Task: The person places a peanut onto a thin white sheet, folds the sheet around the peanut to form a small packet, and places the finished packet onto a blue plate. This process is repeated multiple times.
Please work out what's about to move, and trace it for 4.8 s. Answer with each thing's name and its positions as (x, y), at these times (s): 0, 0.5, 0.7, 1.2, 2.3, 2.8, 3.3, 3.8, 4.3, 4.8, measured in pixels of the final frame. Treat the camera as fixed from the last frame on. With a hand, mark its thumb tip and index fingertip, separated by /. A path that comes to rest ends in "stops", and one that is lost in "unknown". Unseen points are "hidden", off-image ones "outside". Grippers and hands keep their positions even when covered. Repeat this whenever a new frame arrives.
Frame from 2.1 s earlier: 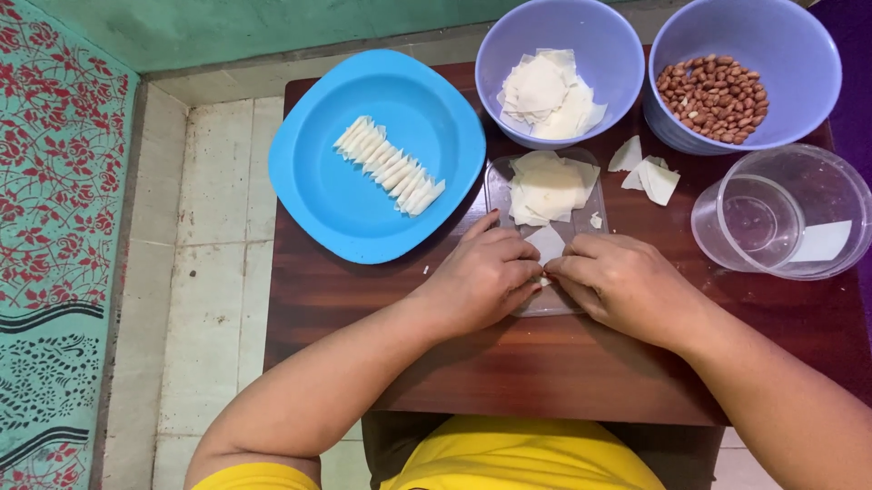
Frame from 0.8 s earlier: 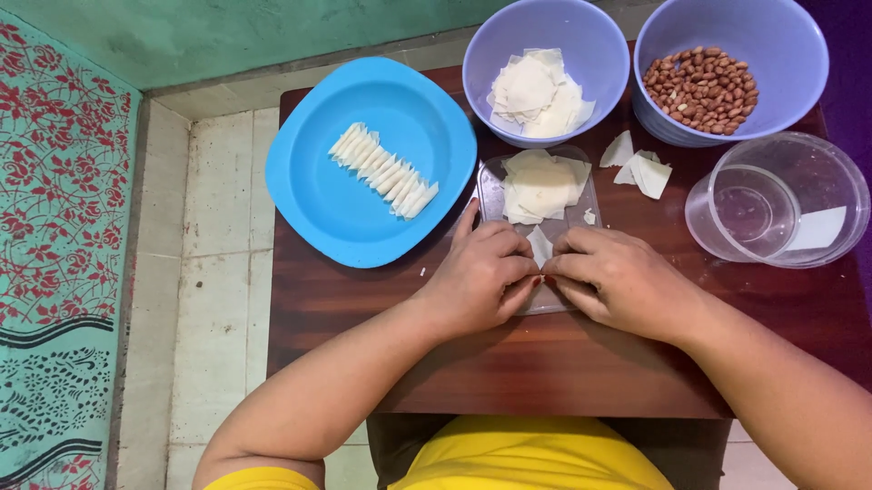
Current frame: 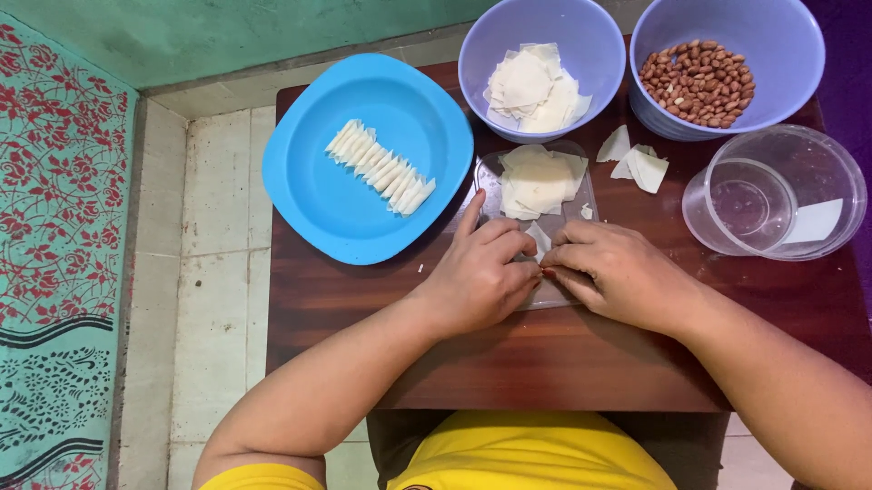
left hand: (536, 272)/(534, 269) (535, 275)/(534, 264) (538, 271)/(535, 263) (534, 266)/(533, 259) (535, 260)/(532, 257) (531, 260)/(532, 253) (535, 266)/(534, 258) (534, 260)/(532, 259) (532, 263)/(533, 257) (532, 265)/(535, 251)
right hand: (553, 271)/(557, 267) (565, 262)/(558, 263) (568, 258)/(566, 263) (552, 281)/(567, 271) (558, 271)/(557, 259) (554, 269)/(558, 259) (574, 257)/(559, 254) (580, 255)/(556, 251) (557, 277)/(562, 266) (549, 267)/(558, 261)

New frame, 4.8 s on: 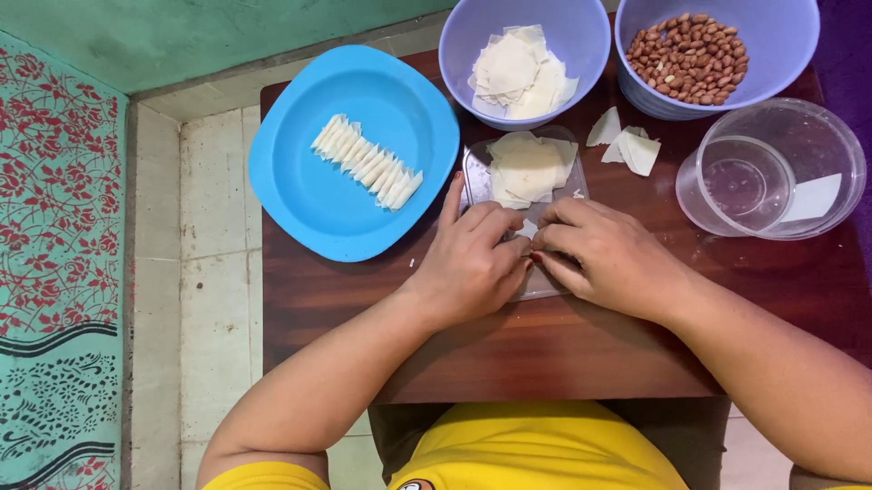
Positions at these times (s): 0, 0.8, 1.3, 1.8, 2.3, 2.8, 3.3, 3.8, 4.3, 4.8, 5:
small white sheet packet: (530, 237) (539, 244) (533, 238) (531, 238) (532, 239) (534, 239) (534, 239) (537, 241) (535, 257) (531, 260) (542, 244)
left hand: (523, 254)/(525, 239) (526, 246)/(524, 241) (527, 242)/(525, 238) (526, 241)/(526, 233) (528, 238)/(525, 232) (530, 241)/(527, 233) (531, 236)/(527, 231) (528, 252)/(525, 250) (523, 260)/(528, 261) (522, 260)/(528, 261) (528, 253)/(527, 235)
right hand: (539, 255)/(548, 249) (546, 258)/(550, 240) (544, 252)/(553, 247) (545, 249)/(552, 243) (543, 247)/(551, 239) (543, 244)/(546, 243) (546, 241)/(543, 235) (564, 227)/(538, 209) (532, 264)/(525, 233) (538, 262)/(532, 253) (541, 253)/(538, 245)

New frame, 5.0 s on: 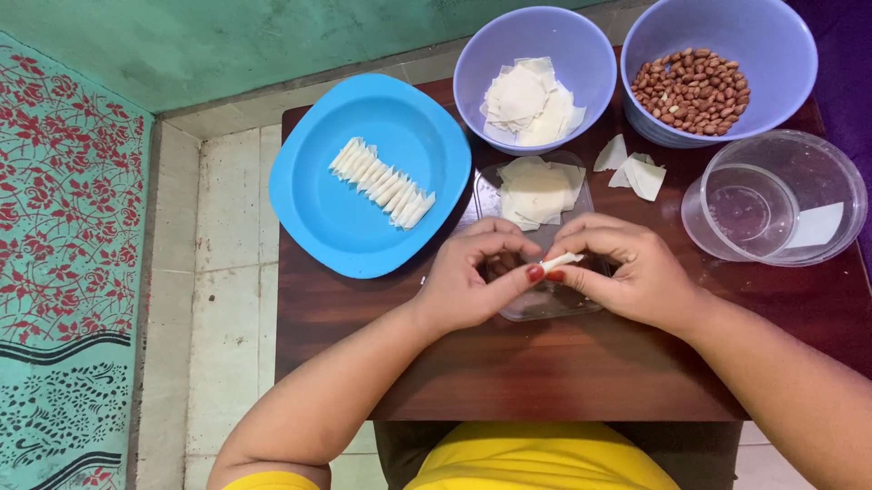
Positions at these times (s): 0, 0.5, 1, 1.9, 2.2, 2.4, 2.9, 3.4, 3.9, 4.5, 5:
small white sheet packet: (553, 264) (552, 259) (541, 259) (277, 130) (303, 138) (303, 139) (293, 143) (294, 147) (322, 142) stops
left hand: (540, 273)/(539, 255) (542, 266)/(550, 259) (533, 264)/(539, 252) (338, 141)/(337, 127) (322, 152)/(326, 141) (324, 152)/(330, 142) (320, 156)/(328, 146) (321, 157)/(329, 143) (319, 154)/(328, 138) (326, 135)/(322, 103) (304, 205)/(272, 158)
right hand: (553, 273)/(550, 265) (553, 268)/(551, 265) (563, 253)/(552, 274) (572, 246)/(551, 258) (573, 250)/(551, 257) (573, 253)/(550, 260) (575, 252)/(556, 253) (576, 252)/(558, 250) (608, 232)/(595, 222) (569, 236)/(555, 210) (562, 228)/(550, 217)

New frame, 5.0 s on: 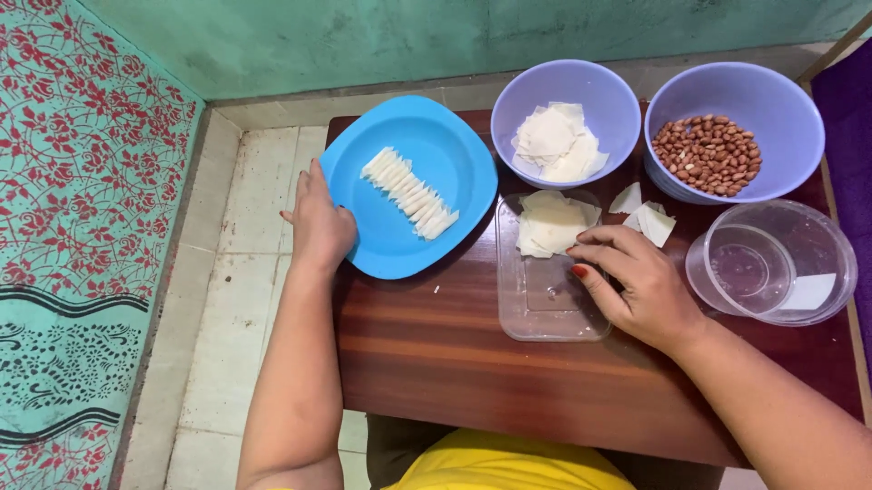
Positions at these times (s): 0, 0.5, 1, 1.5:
left hand: (335, 209)/(313, 162) (337, 186)/(337, 136) (359, 158)/(372, 142) (381, 161)/(393, 149)

